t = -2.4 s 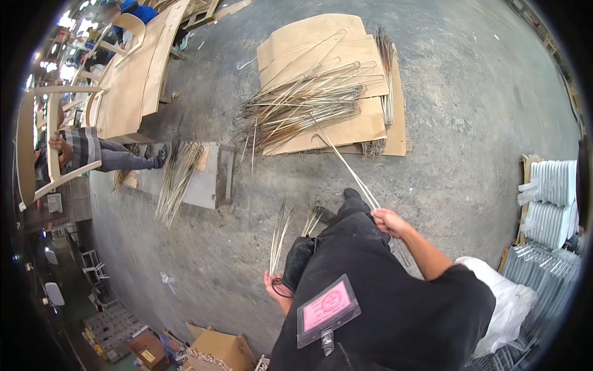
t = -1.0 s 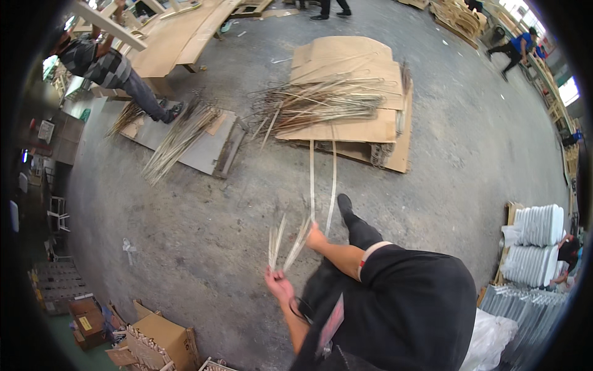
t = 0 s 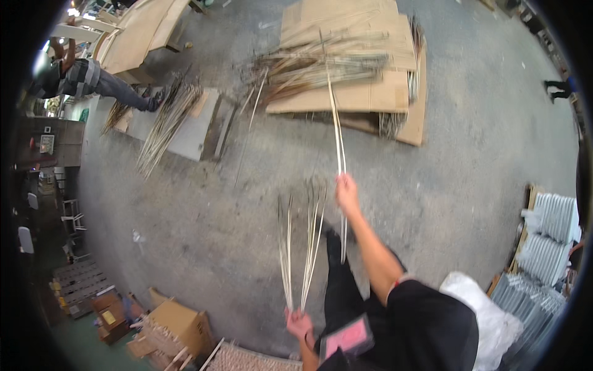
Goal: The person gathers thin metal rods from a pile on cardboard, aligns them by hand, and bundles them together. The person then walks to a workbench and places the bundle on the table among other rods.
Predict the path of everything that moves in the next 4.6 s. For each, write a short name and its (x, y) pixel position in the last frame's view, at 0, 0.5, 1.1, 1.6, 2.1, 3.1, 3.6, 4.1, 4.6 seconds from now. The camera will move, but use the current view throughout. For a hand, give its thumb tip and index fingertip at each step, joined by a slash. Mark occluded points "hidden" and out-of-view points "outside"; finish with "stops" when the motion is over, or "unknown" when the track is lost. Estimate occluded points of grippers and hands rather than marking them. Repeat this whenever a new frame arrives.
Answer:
bundle of thin metal rods: (299, 250) (287, 258) (269, 267) (245, 250) (222, 222) (252, 168) (255, 160) (253, 163) (250, 162)
U-shaped metal rod with hooked ends: (339, 153) (417, 266) (339, 233) (245, 219) hidden hidden hidden hidden hidden
left hand: (289, 313)/(285, 309) (267, 293)/(259, 285) (245, 278)/(243, 267) (247, 261)/(245, 252) (206, 233)/(203, 226) (203, 185)/(204, 203) (207, 170)/(210, 182) (207, 180)/(212, 188) (206, 178)/(212, 189)
right hand: (338, 176)/(335, 179) (405, 303)/(394, 284) (342, 260)/(366, 262) (264, 265)/(254, 261) (229, 218)/(219, 196) (308, 34)/(305, 32) (326, 40)/(322, 38) (288, 72)/(286, 71) (291, 79)/(293, 77)

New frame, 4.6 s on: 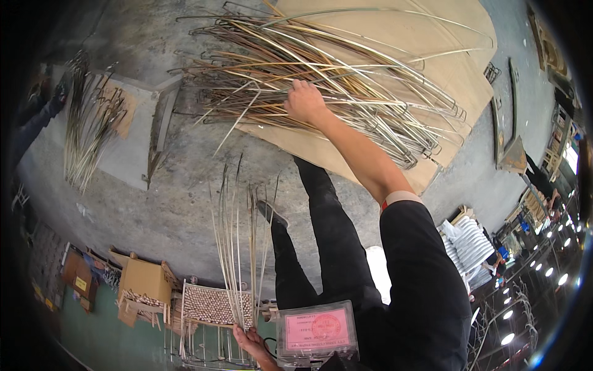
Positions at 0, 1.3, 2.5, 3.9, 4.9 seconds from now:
bundle of thin metal rods: (239, 255) (245, 260) (246, 255) (250, 251) (286, 274)
long greenish U-shaped metal rod: (375, 10) (375, 10) (375, 10) (447, 96) (459, 199)
left hand: (234, 328)/(234, 321) (237, 329)/(236, 322) (241, 326)/(237, 316) (240, 324)/(238, 317) (282, 320)/(279, 315)
right hand: (292, 102)/(295, 94) (354, 83)/(351, 76) (393, 99)/(412, 78) (449, 121)/(458, 122) (458, 208)/(459, 208)

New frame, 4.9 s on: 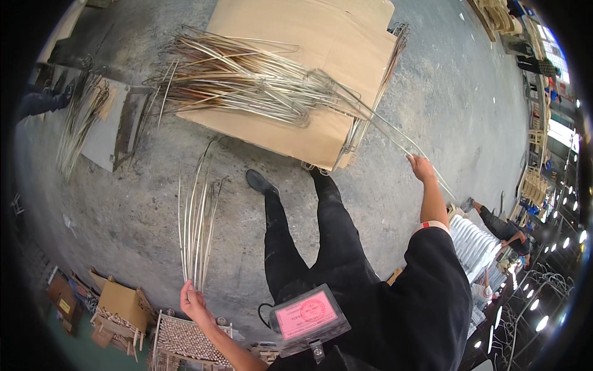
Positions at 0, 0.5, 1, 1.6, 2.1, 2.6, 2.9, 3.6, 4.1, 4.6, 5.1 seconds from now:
bundle of thin metal rods: (196, 227) (235, 214) (248, 215) (253, 215) (247, 173) (208, 151) (199, 143) (198, 147) (199, 144) (195, 140) (187, 149)
long greenish U-shaped metal rod: (389, 130) (376, 114) (365, 100) (336, 101) (309, 135) (300, 115) (293, 113) (293, 102) (306, 97) (305, 122) (327, 137)
thin hooked metal rod: (264, 67) (264, 67) (257, 47) (226, 60) (225, 63) (228, 58) (230, 60) (224, 59) (233, 58) (233, 63) (228, 68)
left hand: (190, 287)/(189, 282) (231, 272)/(229, 267) (265, 271)/(260, 267) (273, 260)/(268, 256) (229, 129)/(212, 113) (232, 63)/(228, 58) (231, 65)/(229, 61) (232, 61)/(234, 58) (244, 62)/(246, 59) (243, 70)/(243, 62) (241, 75)/(235, 72)
right hand: (410, 159)/(414, 164) (384, 126)/(388, 109) (324, 63)/(326, 62) (295, 52)/(294, 52) (267, 72)/(264, 80) (261, 43)/(258, 53) (265, 44)/(263, 55) (255, 37)/(268, 46) (284, 51)/(298, 56) (273, 86)/(280, 75) (320, 92)/(321, 79)

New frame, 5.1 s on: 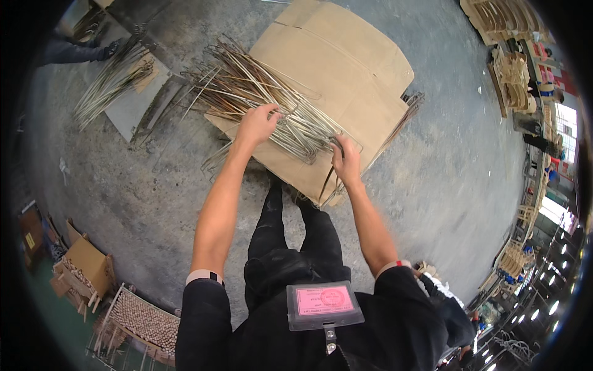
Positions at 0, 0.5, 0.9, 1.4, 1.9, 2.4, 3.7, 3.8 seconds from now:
bundle of thin metal rods: (221, 156) (251, 151) (232, 155) (241, 171) (250, 172) (254, 182) (231, 317) (230, 315)
long greenish U-shaped metal rod: (327, 181) (331, 191) (322, 176) (316, 203) (315, 207) (300, 199) (311, 244) (309, 242)
left hand: (280, 115)/(275, 110) (280, 120)/(276, 113) (301, 149)/(296, 135) (280, 173)/(282, 165) (277, 188)/(285, 184) (290, 195)/(290, 188) (194, 326)/(199, 312) (194, 324)/(198, 313)
right hand: (332, 145)/(336, 136) (321, 154)/(319, 148) (310, 132)/(310, 125) (287, 179)/(288, 172) (345, 135)/(351, 147) (293, 207)/(296, 186) (461, 253)/(453, 250) (453, 247)/(445, 246)

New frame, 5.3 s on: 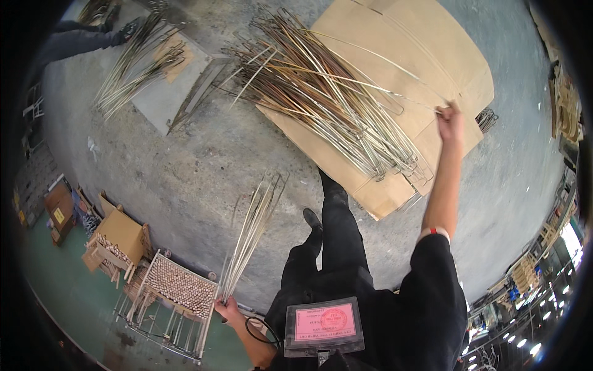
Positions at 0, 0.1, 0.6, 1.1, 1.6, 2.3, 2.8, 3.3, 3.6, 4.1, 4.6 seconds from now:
bundle of thin metal rods: (248, 237) (249, 239) (246, 255) (255, 251) (253, 252) (251, 271) (246, 288) (242, 277) (244, 264) (256, 244) (256, 241)
long greenish U-shaped metal rod: (385, 74) (396, 61) hidden hidden hidden hidden hidden hidden hidden hidden hidden
U-shaped silver metal rod: hidden hidden hidden (322, 133) (295, 109) (253, 217) (254, 277) (237, 290) hidden hidden hidden
wide U-shaped pale metal rod: (248, 82) (248, 82) (248, 82) (248, 82) (248, 82) (248, 82) (248, 82) (248, 82) (248, 82) (244, 93) (238, 94)
left hand: (212, 298)/(216, 300) (214, 297)/(218, 299) (227, 302)/(233, 302) (234, 309)/(238, 310) (231, 309)/(233, 309) (244, 304)/(241, 298) (240, 301)/(237, 295) (235, 301)/(236, 293) (240, 305)/(239, 300) (235, 315)/(242, 319) (232, 312)/(238, 316)
right hand: (452, 100)/(446, 99) (473, 89)/(464, 84) (430, 158)/(431, 167) (346, 170)/(348, 172) (319, 149)/(325, 142) (316, 269)/(313, 261) (260, 283)/(267, 279) (254, 305)/(243, 296) (213, 260)/(211, 256) (254, 68)/(261, 60) (251, 67)/(255, 60)

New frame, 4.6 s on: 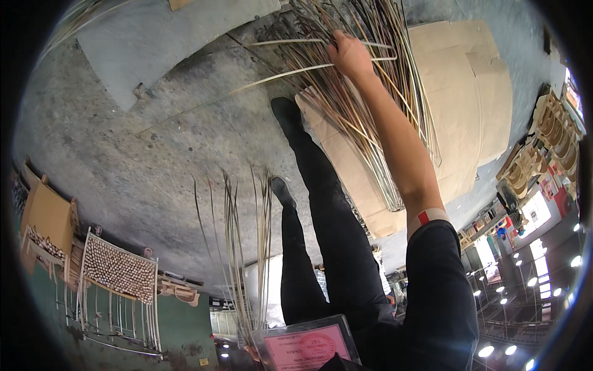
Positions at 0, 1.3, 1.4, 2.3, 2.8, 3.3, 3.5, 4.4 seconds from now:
bundle of thin metal rods: (243, 255) (242, 259) (242, 259) (246, 270) (248, 312) (266, 310) (268, 301) (262, 283)
wide U-shaped pale metal rod: (283, 72) (285, 137) (286, 134) (224, 159) (263, 302) (239, 300) hidden hidden
left hand: (241, 341)/(249, 344) (235, 338)/(244, 342) (236, 337)/(244, 342) (245, 342)/(249, 342) (245, 334)/(240, 329) (239, 338)/(240, 328) (240, 338)/(243, 333) (243, 347)/(243, 344)
right hand: (328, 46)/(335, 37) (335, 124)/(336, 104) (341, 114)/(341, 99) (290, 187)/(291, 188) (279, 332)/(277, 323) (258, 333)/(250, 330) (265, 316)/(262, 308) (440, 193)/(434, 196)

